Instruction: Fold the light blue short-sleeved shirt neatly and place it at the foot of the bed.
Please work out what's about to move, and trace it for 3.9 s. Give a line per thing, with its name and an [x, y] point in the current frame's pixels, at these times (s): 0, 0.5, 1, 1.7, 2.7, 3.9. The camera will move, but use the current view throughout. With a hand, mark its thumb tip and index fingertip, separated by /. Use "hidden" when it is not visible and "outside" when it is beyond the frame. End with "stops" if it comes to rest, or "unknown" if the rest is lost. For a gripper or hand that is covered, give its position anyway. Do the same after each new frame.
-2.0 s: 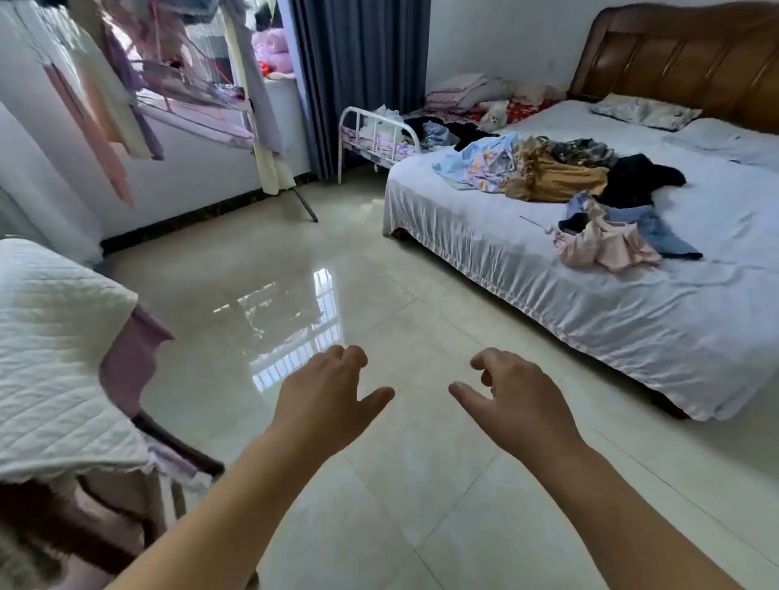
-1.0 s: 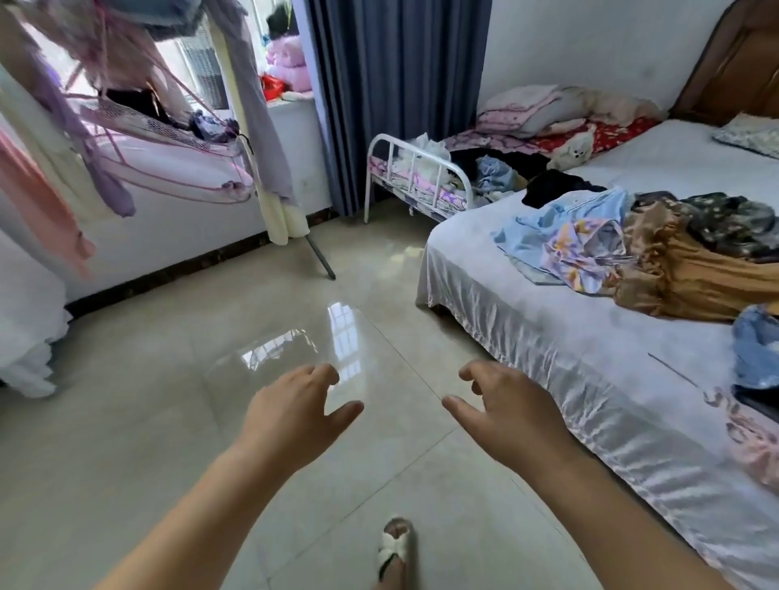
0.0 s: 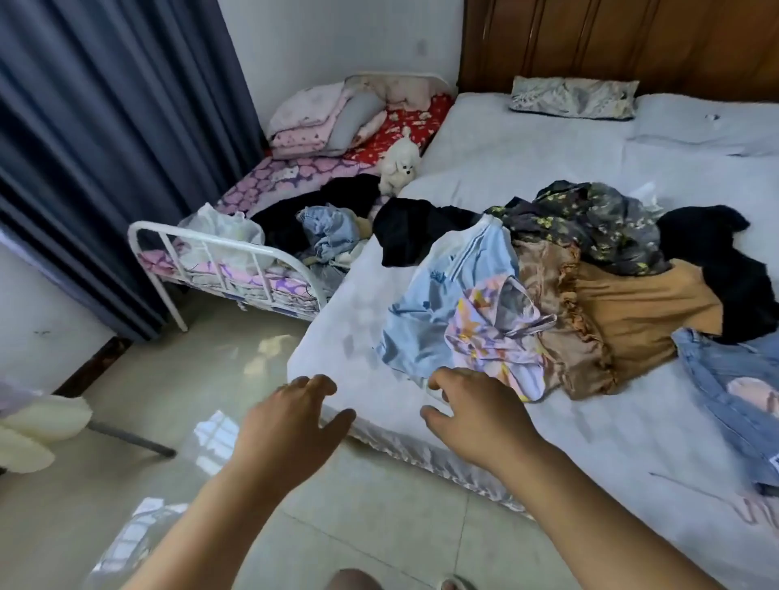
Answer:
light blue short-sleeved shirt: [436, 304] [436, 304] [436, 304] [443, 317] [411, 293] [374, 220]
left hand: [355, 399]/[343, 374] [336, 265]/[337, 257] [403, 273]/[407, 269] [469, 271]/[458, 250] [405, 245]/[400, 247] [300, 144]/[311, 144]
right hand: [418, 397]/[423, 374] [374, 275]/[390, 271] [429, 276]/[440, 279] [470, 277]/[475, 283] [436, 254]/[433, 242] [444, 150]/[436, 153]

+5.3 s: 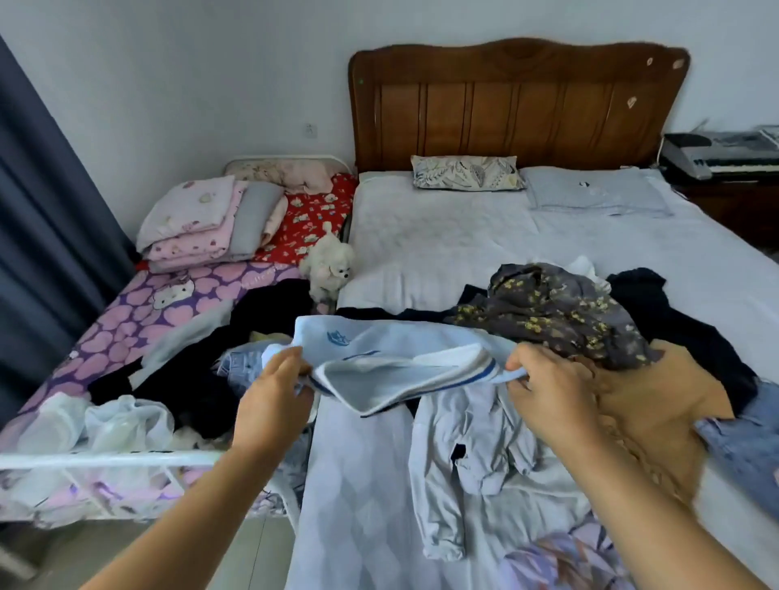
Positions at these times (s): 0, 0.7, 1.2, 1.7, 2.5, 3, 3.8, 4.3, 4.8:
light blue short-sleeved shirt: [396, 359] [401, 559] [408, 542] [408, 542] [449, 508] [413, 521] [404, 474] [397, 509] [396, 584]
left hand: [302, 388]/[306, 372] outside outside/[337, 589] [409, 494]/[405, 472] [461, 394]/[462, 392] [373, 445]/[369, 421] [334, 385]/[325, 387] [317, 429]/[323, 427] [272, 581]/[292, 573]
right hand: [519, 381]/[516, 378] outside outside [460, 480]/[466, 468] [487, 411]/[486, 386] [463, 427]/[461, 400] [471, 382]/[474, 382] [468, 442]/[463, 439] outside

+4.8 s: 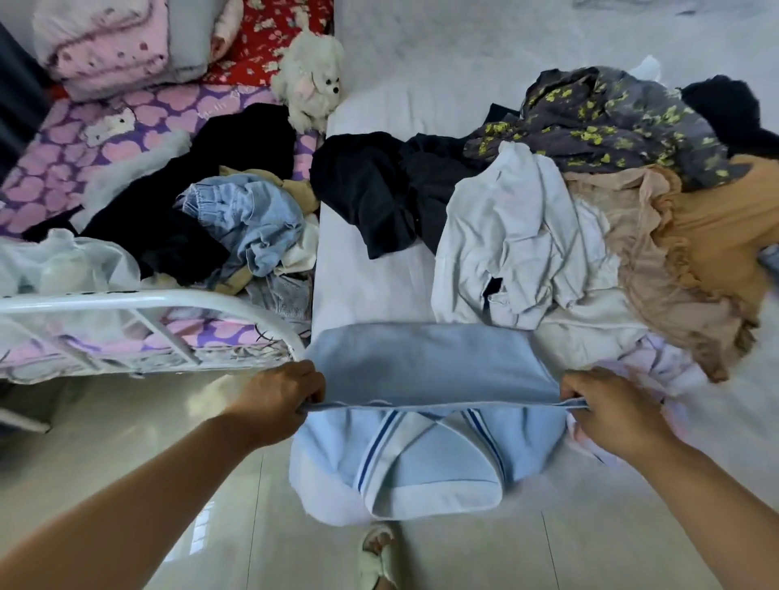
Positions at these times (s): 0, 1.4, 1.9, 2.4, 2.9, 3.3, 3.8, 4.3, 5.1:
light blue short-sleeved shirt: [432, 408] [431, 433] [433, 433] [408, 435] [377, 409] [354, 421] [343, 429] [356, 437] outside
left hand: [286, 410]/[309, 401] [503, 370]/[537, 332] [481, 353]/[496, 352] [430, 361]/[453, 367] [327, 338]/[347, 352] [325, 412]/[355, 362] [387, 400]/[410, 344] [377, 385]/[415, 358] outside
right hand: [584, 417]/[575, 410] [530, 414]/[536, 370] [517, 417]/[531, 413] [503, 444]/[499, 408] [316, 430]/[336, 432] [319, 422]/[370, 376] [349, 433]/[393, 390] [406, 458]/[419, 406] outside

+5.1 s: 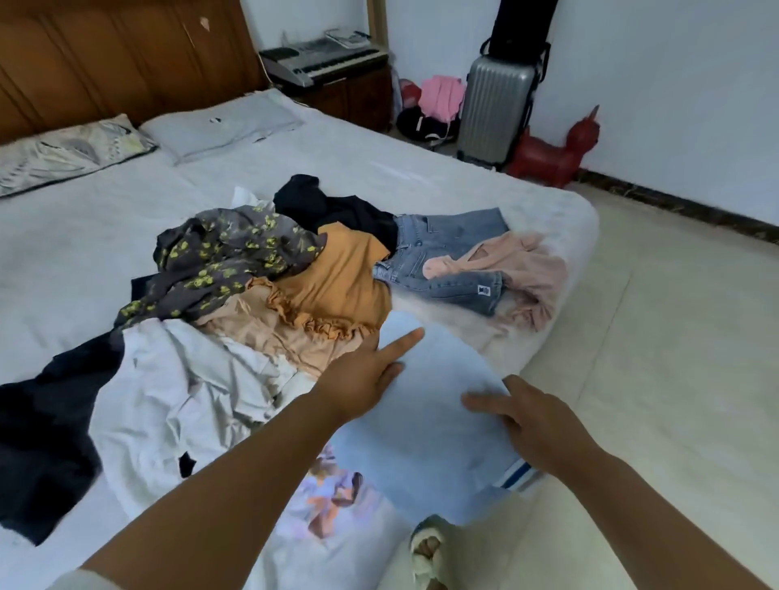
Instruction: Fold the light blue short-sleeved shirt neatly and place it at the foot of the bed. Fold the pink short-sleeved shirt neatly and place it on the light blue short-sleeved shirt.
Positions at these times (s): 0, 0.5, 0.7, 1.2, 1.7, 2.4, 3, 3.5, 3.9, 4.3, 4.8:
light blue short-sleeved shirt: [426, 420] [514, 270] [548, 237] [574, 190] [550, 192] stops
pink short-sleeved shirt: [517, 270] [517, 270] [517, 270] [517, 270] [517, 270] [504, 284] [502, 234] [478, 166] [474, 106] [474, 81] [448, 98]
left hand: [402, 356]/[410, 313] [505, 243]/[504, 201] [540, 219]/[540, 175] [570, 172]/[564, 145] [538, 181]/[531, 170] [479, 271]/[461, 256] [459, 211]/[459, 203] [428, 125]/[431, 116] [421, 99]/[392, 90] [385, 63]/[385, 36] [369, 57]/[372, 64]
right hand: [491, 402]/[456, 384] [559, 248]/[540, 231] [597, 212]/[573, 204] [611, 170]/[593, 164] [579, 176]/[570, 171] [501, 248]/[492, 248] [491, 185]/[482, 186] [479, 108]/[479, 103] [500, 3]/outside [508, 15]/[524, 13] [468, 47]/[470, 52]

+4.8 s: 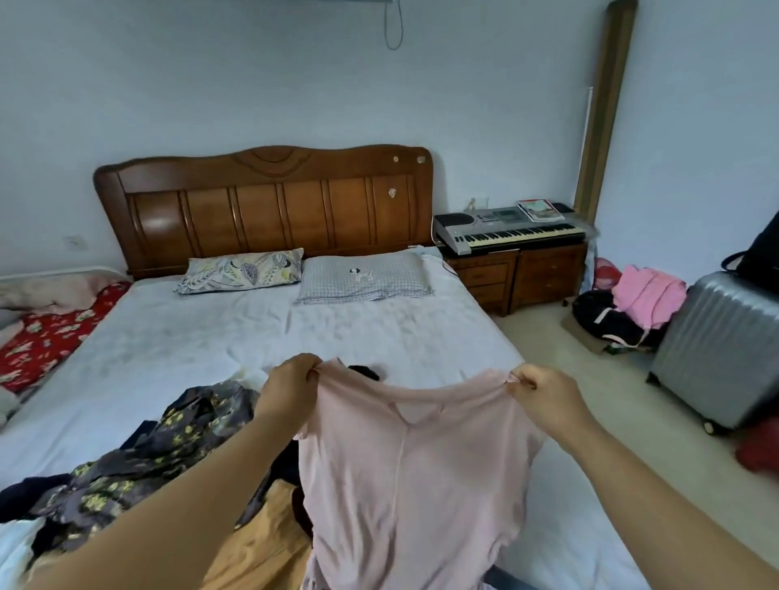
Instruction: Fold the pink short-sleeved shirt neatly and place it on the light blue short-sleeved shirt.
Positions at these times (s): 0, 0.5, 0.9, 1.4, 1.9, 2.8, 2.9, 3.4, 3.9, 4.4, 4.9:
pink short-sleeved shirt: [414, 474] [431, 342] [434, 500] outside outside outside outside outside outside outside outside
left hand: [305, 370]/[317, 373] [353, 314]/[359, 309] [334, 555]/[343, 529] outside outside outside/[403, 558] outside/[381, 553] outside outside outside outside
right hand: [514, 387]/[515, 397] [524, 313]/[512, 305] [541, 574]/outside outside outside outside/[473, 558] outside/[474, 567] outside outside outside outside

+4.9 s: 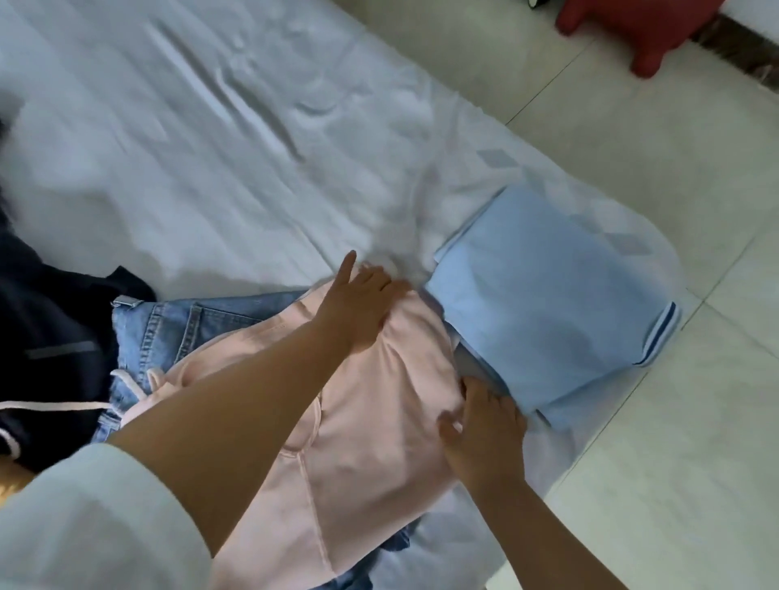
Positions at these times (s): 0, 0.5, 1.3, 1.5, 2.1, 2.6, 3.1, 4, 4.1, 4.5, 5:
pink short-sleeved shirt: [341, 432] [290, 472] [121, 521] [162, 497] [174, 506] [182, 513] [293, 473] [615, 242] [593, 260] [546, 284] [538, 293]
left hand: [379, 310]/[404, 274] [322, 324]/[352, 284] [88, 500]/[109, 453] [193, 548]/[170, 480] [199, 499]/[122, 445] [183, 498]/[149, 437] [295, 486]/[251, 407] [527, 237]/[596, 124] [515, 255]/[562, 161] [504, 329]/[510, 268] [314, 379]/[284, 327]
right hand: [443, 405]/[456, 384] [398, 450]/[408, 448] [171, 547]/[172, 499] [230, 532]/[215, 473] [250, 481]/[216, 419] [261, 488]/[219, 429] [350, 456]/[319, 387] [593, 321]/[698, 203] [590, 335]/[692, 240] [532, 332]/[559, 279] [373, 365]/[374, 308]

